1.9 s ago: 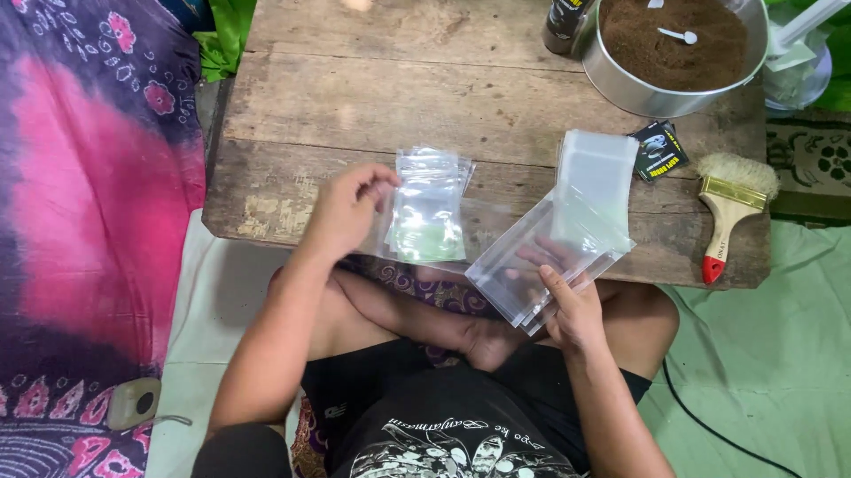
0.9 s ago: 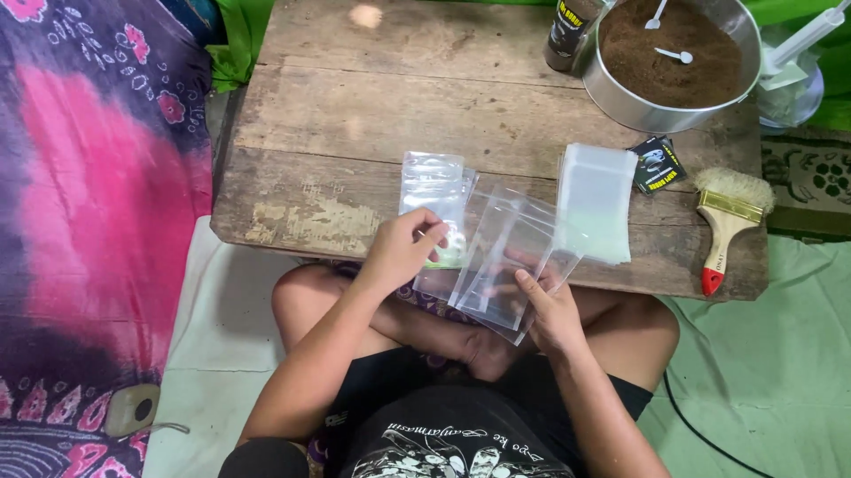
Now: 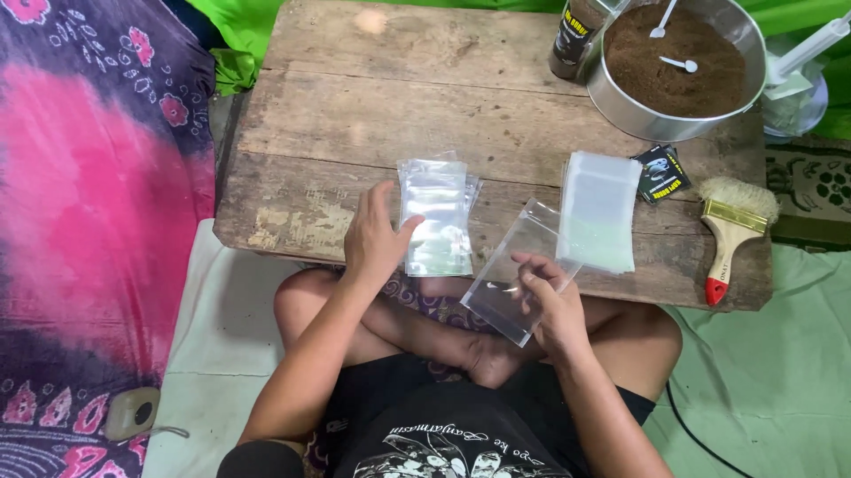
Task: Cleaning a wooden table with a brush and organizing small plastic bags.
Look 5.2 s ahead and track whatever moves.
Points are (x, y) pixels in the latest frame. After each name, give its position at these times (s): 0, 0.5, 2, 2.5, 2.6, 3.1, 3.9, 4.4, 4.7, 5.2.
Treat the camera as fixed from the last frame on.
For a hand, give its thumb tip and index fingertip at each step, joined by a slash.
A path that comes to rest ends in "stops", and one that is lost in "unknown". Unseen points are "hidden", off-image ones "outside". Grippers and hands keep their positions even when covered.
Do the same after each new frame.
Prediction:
bunch of clear plastic bags: hidden hidden (528, 287) (522, 286) (530, 282) (521, 284) (535, 284) (508, 302) (520, 290) (542, 286)
left hand: (420, 217)/(389, 185) (428, 216)/(394, 170) (500, 286)/(481, 275) (455, 250)/(459, 263) (427, 228)/(434, 240) (469, 262)/(464, 264) (450, 265)/(459, 249) (496, 262)/(522, 237) (461, 234)/(448, 212) (414, 197)/(407, 196)
right hand: (524, 275)/(517, 257) (597, 237)/(600, 220) (545, 303)/(526, 292) (533, 310)/(530, 290) (535, 304)/(534, 285) (528, 302)/(529, 290) (530, 285)/(535, 278) (509, 293)/(507, 296) (516, 307)/(519, 300) (538, 292)/(543, 283)

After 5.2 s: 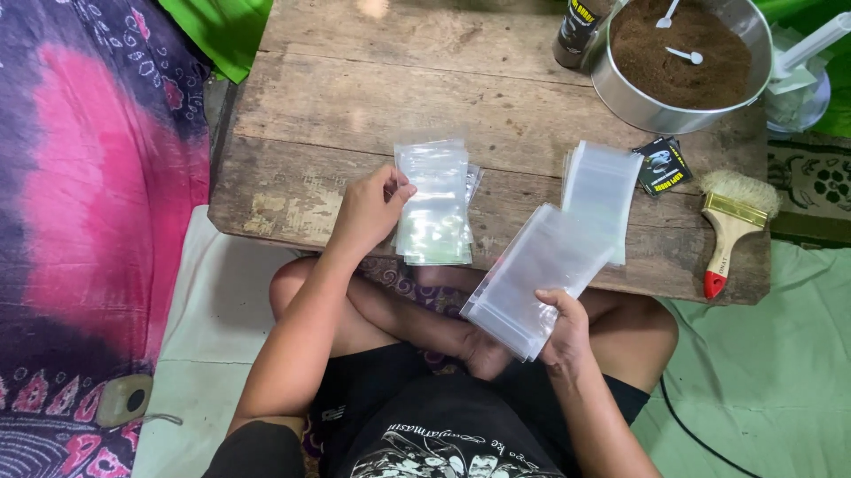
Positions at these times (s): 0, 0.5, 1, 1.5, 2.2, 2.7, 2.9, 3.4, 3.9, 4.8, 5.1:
bunch of clear plastic bags: (539, 280) (535, 275) (519, 289) (520, 275) (524, 256) (520, 255) (519, 259) (517, 254) (533, 259) (525, 250) (547, 250)
left hand: (410, 190)/(403, 189) (463, 259)/(472, 244) (483, 244)/(489, 239) (467, 216)/(441, 174) (442, 224)/(442, 221) (495, 269)/(471, 243) (487, 260)/(467, 269) (456, 245)/(454, 242) (407, 200)/(421, 213) (479, 239)/(467, 241) (400, 191)/(418, 194)
right hand: (534, 286)/(539, 277) (524, 267)/(530, 261) (545, 278)/(530, 282) (508, 285)/(535, 254) (542, 276)/(563, 238) (543, 274)/(564, 235) (542, 274)/(561, 237) (542, 275)/(557, 237) (554, 281)/(574, 243) (550, 270)/(566, 235) (574, 270)/(593, 239)

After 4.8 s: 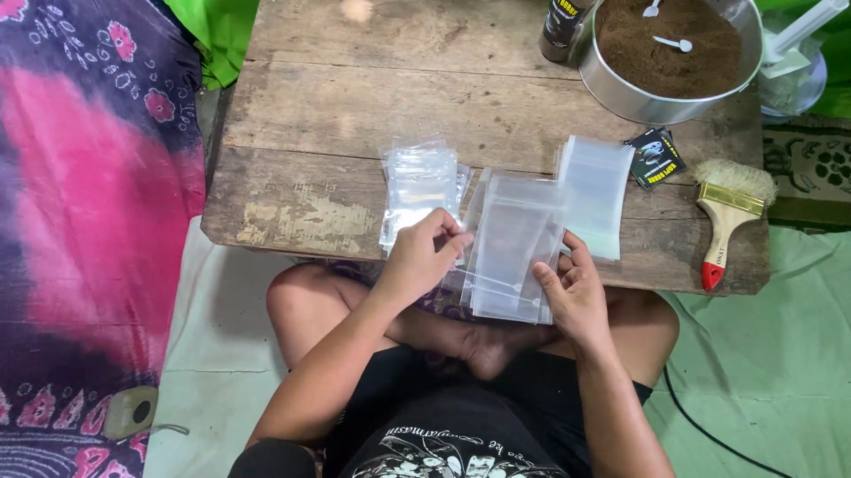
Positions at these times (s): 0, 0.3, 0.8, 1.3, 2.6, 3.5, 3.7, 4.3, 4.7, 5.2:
bunch of clear plastic bags: (516, 247) (539, 246) (541, 251) (525, 246) (524, 249) (522, 255) (516, 253) (511, 251) (515, 247) (501, 250)
left hand: (468, 238)/(456, 240) (386, 192)/(404, 195) (436, 179)/(449, 183) (469, 247)/(459, 241) (496, 256)/(469, 236) (465, 246)/(448, 232) (460, 246)/(455, 255) (442, 240)/(427, 232) (416, 212)/(415, 222) (463, 250)/(445, 233)
right hand: (541, 266)/(557, 230) (566, 265)/(584, 233) (564, 270)/(583, 237) (550, 263)/(561, 231) (548, 265)/(559, 238) (541, 269)/(553, 254) (540, 266)/(545, 254) (527, 253)/(538, 259) (536, 248)/(539, 254) (521, 251)/(532, 263)

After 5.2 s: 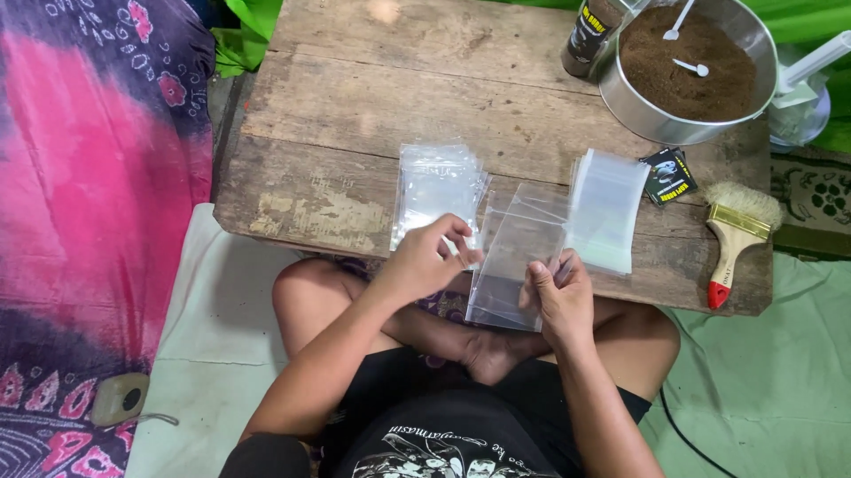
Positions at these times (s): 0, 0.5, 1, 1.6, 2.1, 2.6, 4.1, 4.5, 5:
bunch of clear plastic bags: (519, 259) (535, 209) hidden hidden hidden hidden hidden hidden hidden
bunch of clear plastic bags: hidden hidden hidden hidden hidden hidden (564, 259) (606, 256) (585, 260)
shiny pile of clear plastic bags: (439, 199) (439, 199) (441, 207) (443, 209) (457, 210) stops
neat stack of clear plastic bags: (606, 211) (606, 211) (606, 211) (606, 211) (606, 211) (623, 211) (698, 237) stops
left hand: (484, 257)/(465, 239) (414, 197)/(397, 202) (408, 195)/(390, 176) (426, 200)/(405, 169) (492, 265)/(512, 260) (591, 245)/(569, 215) (519, 265)/(508, 262) (430, 166)/(443, 183) (506, 194)/(521, 175)
right hand: (539, 260)/(548, 274) (542, 219)/(564, 197) (482, 219)/(498, 187) (461, 212)/(480, 174) (648, 260)/(654, 247) (625, 246)/(642, 237) (579, 281)/(570, 267) (619, 285)/(613, 273) (599, 282)/(597, 273)

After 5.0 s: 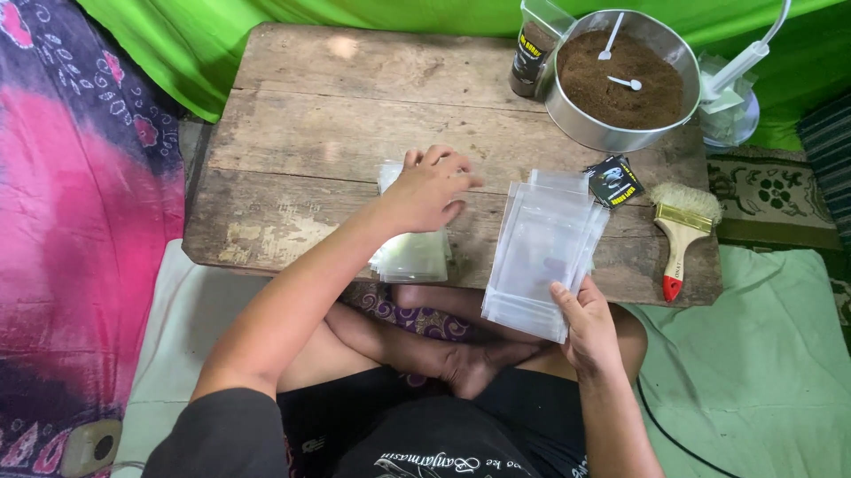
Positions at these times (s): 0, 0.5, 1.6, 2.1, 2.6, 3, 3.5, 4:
bunch of clear plastic bags: (543, 262) (508, 266) (518, 262) (515, 264) (552, 261) (550, 261) (513, 269) (526, 263)
left hand: (461, 205)/(473, 185) (446, 218)/(441, 209) (402, 264)/(400, 268) (481, 318)/(455, 303) (373, 213)/(374, 208) (422, 189)/(427, 188) (484, 227)/(478, 203) (405, 203)/(404, 200)
right hand: (557, 282)/(555, 273) (529, 275)/(527, 273) (534, 272)/(533, 269) (531, 274)/(532, 272) (568, 275)/(565, 272) (564, 273)/(563, 269) (535, 273)/(532, 270) (545, 270)/(541, 264)

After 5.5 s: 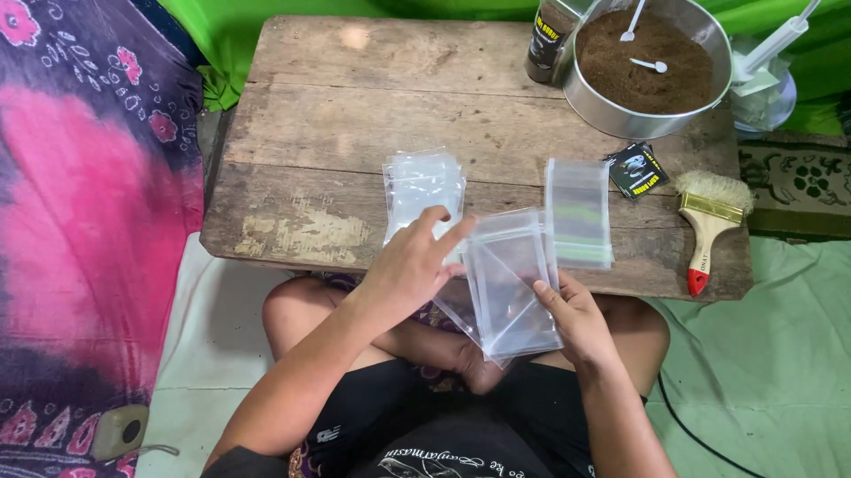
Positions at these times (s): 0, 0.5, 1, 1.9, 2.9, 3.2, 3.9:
bunch of clear plastic bags: (512, 283) (557, 261) (534, 261) (516, 270) (530, 259) (529, 250) (528, 234)
left hand: (462, 262)/(482, 211) (365, 215)/(367, 192) (386, 232)/(370, 203) (445, 246)/(441, 240) (443, 224)/(421, 198) (411, 202)/(404, 200) (413, 203)/(384, 167)
right hand: (540, 285)/(530, 279) (576, 269)/(566, 259) (548, 268)/(547, 257) (529, 274)/(537, 270) (534, 268)/(545, 256) (541, 255)/(538, 250) (539, 241)/(538, 238)

